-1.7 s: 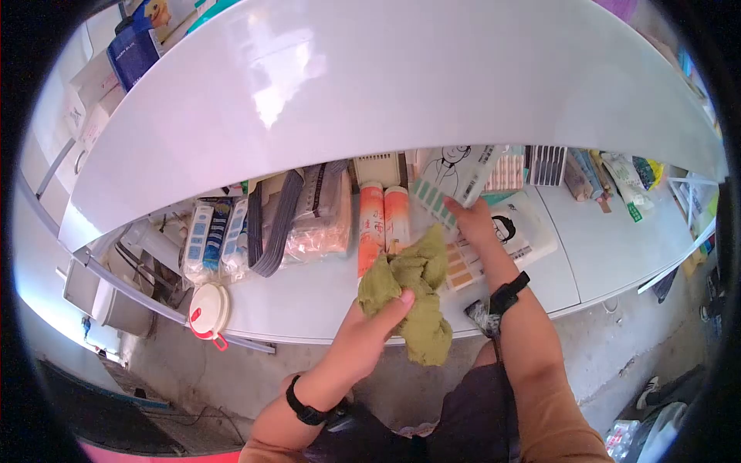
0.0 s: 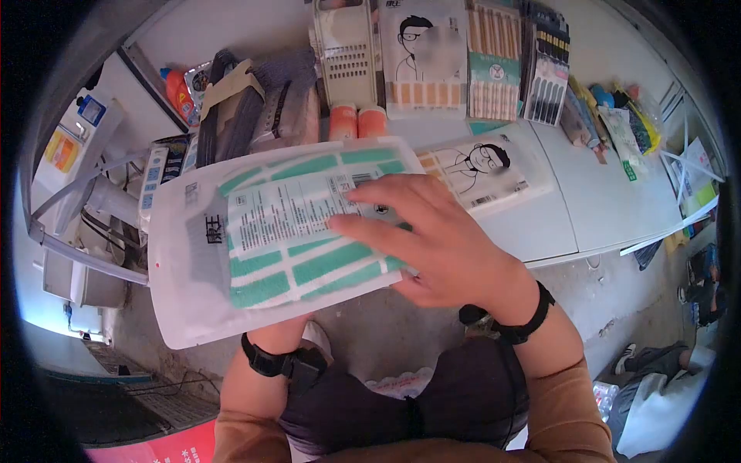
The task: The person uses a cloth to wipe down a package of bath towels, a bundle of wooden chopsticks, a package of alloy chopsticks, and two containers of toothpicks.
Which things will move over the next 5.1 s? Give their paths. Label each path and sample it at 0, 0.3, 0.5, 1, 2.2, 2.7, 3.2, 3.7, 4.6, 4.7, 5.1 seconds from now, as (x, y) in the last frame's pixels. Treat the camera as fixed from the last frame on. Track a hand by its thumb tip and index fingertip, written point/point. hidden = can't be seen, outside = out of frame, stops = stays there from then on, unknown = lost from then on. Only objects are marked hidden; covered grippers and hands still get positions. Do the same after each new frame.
olive green cloth: hidden hidden hidden hidden (367, 270) (355, 292) (251, 203) (343, 273) (414, 267) (410, 268) (214, 220)
green-striped bath towel package: (289, 237) (288, 235) (272, 248) (262, 219) (313, 97) (470, 164) (339, 195) (315, 145) (460, 148) (460, 149) (364, 146)
right hand: (401, 265)/(345, 222) (401, 273)/(359, 235) (392, 270)/(327, 218) (382, 260)/(333, 184) (362, 285)/(342, 196) (372, 276)/(387, 149) (383, 232)/(380, 136) (361, 326)/(336, 200) (482, 174)/(477, 134) (493, 168)/(480, 133) (393, 257)/(339, 219)

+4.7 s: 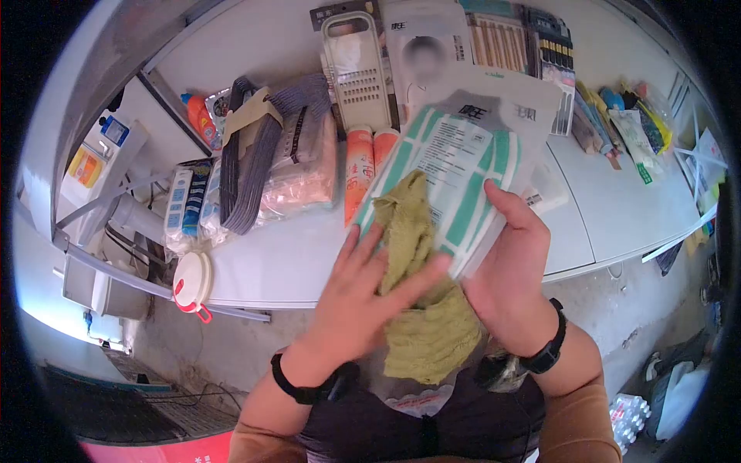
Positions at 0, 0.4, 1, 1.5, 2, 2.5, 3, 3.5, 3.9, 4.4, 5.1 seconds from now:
olive green cloth: (419, 284) (236, 239) (326, 232) (343, 234) (349, 235) (347, 234) (349, 235) (344, 233) (354, 234) (341, 236) hidden
green-striped bath towel package: (461, 168) (373, 170) (491, 187) stops
orange-striped bath towel package: (426, 52) (426, 52) (426, 52) (426, 52) (426, 52) (431, 51) (433, 49) (448, 54) (434, 157) (387, 192) (256, 232)
left hand: (411, 313)/(433, 251) (286, 227)/(297, 204) (300, 223)/(342, 219) (327, 228)/(361, 224) (344, 234)/(369, 232) (341, 234)/(367, 234) (345, 234)/(370, 235) (341, 233)/(365, 231) (354, 231)/(379, 232) (350, 237)/(370, 229) (358, 377)/(378, 267)
right hand: (492, 184)/(482, 150) (403, 274)/(349, 239) (511, 208)/(482, 178) (463, 162)/(468, 134) (461, 141)/(470, 118) (462, 135)/(475, 114) (449, 137)/(464, 114) (500, 121)/(503, 98) (492, 177)/(501, 150) (494, 162)/(490, 129) (385, 309)/(297, 285)

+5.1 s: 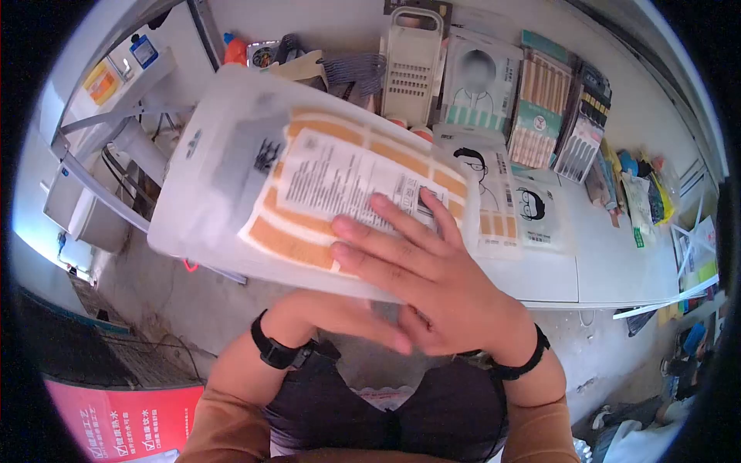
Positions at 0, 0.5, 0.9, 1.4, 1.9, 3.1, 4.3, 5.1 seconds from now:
orange-striped bath towel package: (318, 185) (302, 189) (298, 188) (296, 243) (280, 272) (352, 165) (340, 189) (359, 186)
left hand: (383, 355)/(420, 252) (344, 321)/(366, 199) (222, 299)/(316, 164) (300, 313)/(343, 205) (260, 276)/(327, 194) (358, 224)/(344, 185) (255, 230)/(352, 184) (312, 232)/(389, 213)
right hand: (415, 294)/(343, 251) (391, 298)/(326, 262) (420, 285)/(340, 254) (404, 331)/(350, 285) (373, 288)/(379, 196) (388, 269)/(411, 172) (377, 298)/(394, 177) (390, 272)/(416, 173)

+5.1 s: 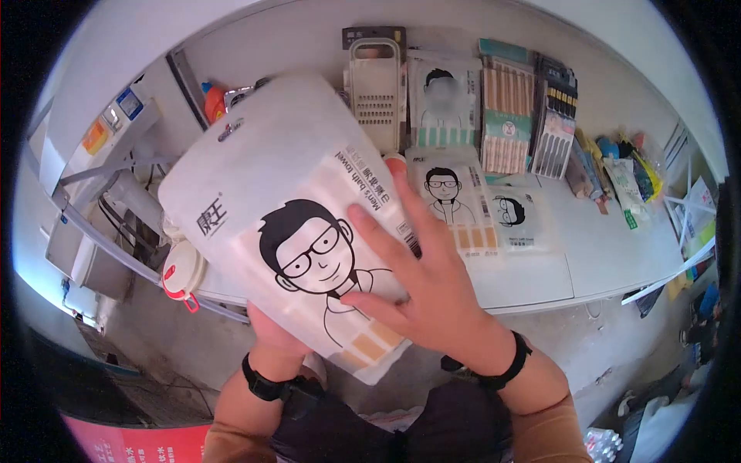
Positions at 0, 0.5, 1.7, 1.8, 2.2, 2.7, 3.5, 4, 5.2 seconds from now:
olive green cloth: hidden (307, 250) (342, 257) (341, 259) (344, 251) (272, 236) (342, 282) (338, 258) hidden
orange-striped bath towel package: (303, 226) (420, 168) (523, 214) stops
orange-striped bath towel package: (452, 203) (452, 203) (452, 203) (452, 203) (422, 183) (358, 207) (419, 175) (439, 187) (294, 236)
left hand: (286, 268)/(354, 243) (353, 274)/(350, 247) (332, 239)/(345, 232) (331, 240)/(345, 232) (341, 251)/(363, 237) (315, 271)/(330, 241) (400, 319)/(381, 261) (360, 302)/(362, 255) (369, 301)/(372, 264)
right hand: (359, 296)/(365, 204) (462, 207)/(487, 155) (450, 269)/(430, 223) (446, 260)/(434, 219) (446, 225)/(454, 178) (413, 275)/(401, 219) (405, 295)/(414, 224) (465, 245)/(430, 219) (350, 337)/(365, 252)

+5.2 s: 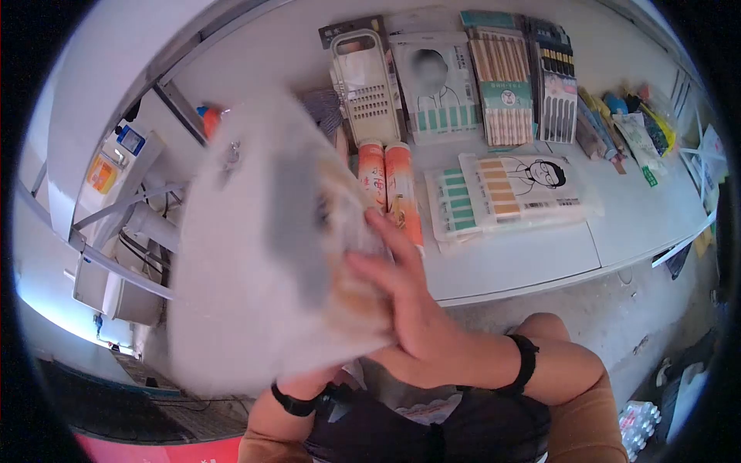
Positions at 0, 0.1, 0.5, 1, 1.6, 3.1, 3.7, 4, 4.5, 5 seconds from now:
olive green cloth: hidden hidden (262, 208) (285, 225) (304, 239) (330, 247) (328, 253) (340, 248) (360, 251) (334, 273)
green-striped bath towel package: (456, 201) (456, 201) (456, 201) (456, 201) (456, 201) (456, 201) (456, 201) (456, 201) (493, 152) (501, 261)
orange-striped bath towel package: (527, 185) (527, 185) (527, 185) (527, 185) (527, 185) (527, 185) (527, 185) (527, 185) (464, 140) (409, 236)
orange-striped bath towel package: (289, 243) (291, 266) (311, 283) (330, 226) (428, 158) (446, 85) (429, 89) stops
left hand: (379, 297)/(381, 259) (375, 296)/(382, 257) (329, 293)/(363, 243) (249, 303)/(300, 235) (332, 248)/(329, 232) (355, 257)/(364, 248) (353, 266)/(360, 256) (364, 262)/(373, 254) (376, 256)/(386, 248) (386, 264)/(411, 256)
right hand: (355, 337)/(351, 251) (347, 341)/(317, 284) (339, 355)/(292, 341) (391, 275)/(336, 240) (480, 164)/(479, 142) (490, 116)/(498, 104) (479, 138)/(484, 115) (480, 227)/(465, 180) (515, 169)/(506, 150) (441, 336)/(391, 323)

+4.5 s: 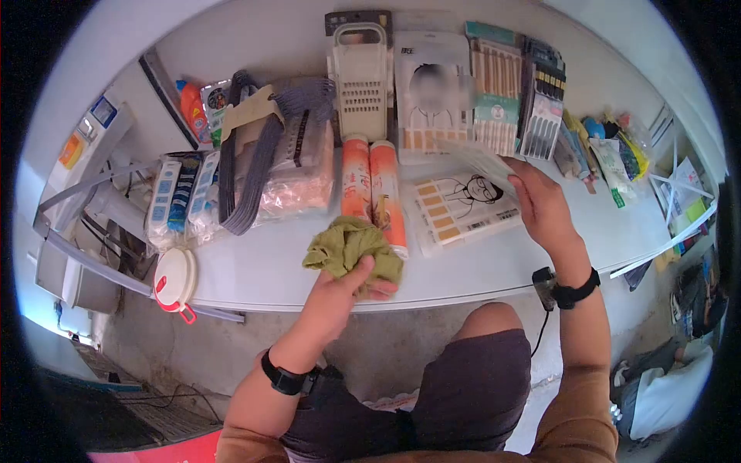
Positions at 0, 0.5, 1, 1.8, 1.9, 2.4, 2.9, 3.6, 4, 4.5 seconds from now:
olive green cloth: (353, 251) (328, 273) (249, 260) (344, 255) (343, 254) (350, 250) (418, 292) (447, 320) (416, 300) (376, 273)
green-striped bath towel package: (486, 166) (489, 268) (460, 171) hidden hidden hidden hidden hidden hidden hidden
orange-striped bath towel package: (465, 206) (465, 206) (465, 206) (465, 206) (465, 206) (459, 212) (454, 284) (445, 255) (447, 231) (443, 127)
orange-striped bath towel package: (475, 156) (419, 243) (360, 170) (428, 90) (431, 96) (425, 112) (425, 112) (425, 112) (425, 112) hidden
left hand: (371, 258)/(378, 249) (384, 266)/(404, 259) (352, 253)/(343, 220) (375, 279)/(377, 270) (374, 280)/(374, 270) (377, 270)/(382, 264) (424, 312)/(432, 282) (408, 327)/(431, 308) (383, 306)/(397, 284) (354, 284)/(360, 261)
right hand: (509, 186)/(502, 167) (435, 337)/(392, 326) (437, 266)/(425, 242) (468, 121)/(475, 97) (461, 125)/(471, 104) (487, 217)/(504, 175) (485, 283)/(483, 234) (485, 297)/(487, 308) (516, 252)/(519, 249) (492, 164)/(496, 157)

